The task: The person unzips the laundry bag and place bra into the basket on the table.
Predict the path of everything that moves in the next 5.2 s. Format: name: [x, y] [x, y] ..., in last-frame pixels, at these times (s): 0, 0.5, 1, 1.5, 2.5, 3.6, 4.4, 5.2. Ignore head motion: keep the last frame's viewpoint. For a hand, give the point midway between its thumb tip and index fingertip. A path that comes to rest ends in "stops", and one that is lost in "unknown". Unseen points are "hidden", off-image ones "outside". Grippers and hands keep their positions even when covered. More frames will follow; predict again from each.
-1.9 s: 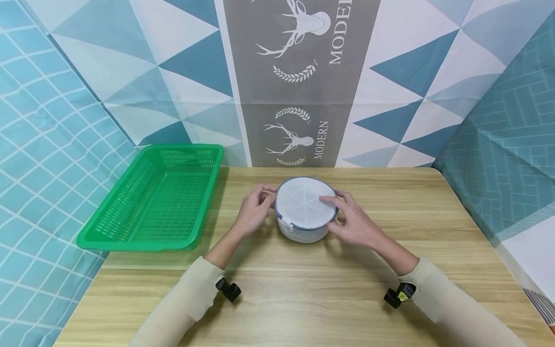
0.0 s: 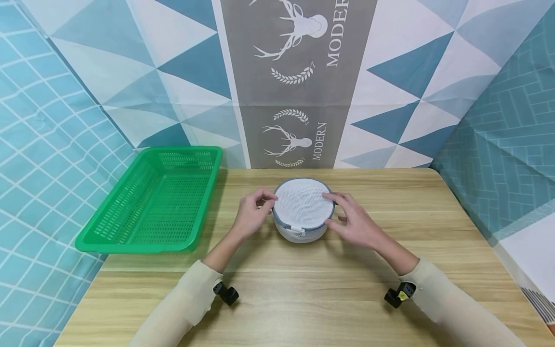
left hand: [270, 202] [270, 196] [274, 198] [272, 197] [268, 195] [291, 222] [293, 225] [297, 226]
right hand: [321, 207] [321, 205] [314, 215] [312, 215] [321, 204] [312, 229] [308, 228] [308, 230]

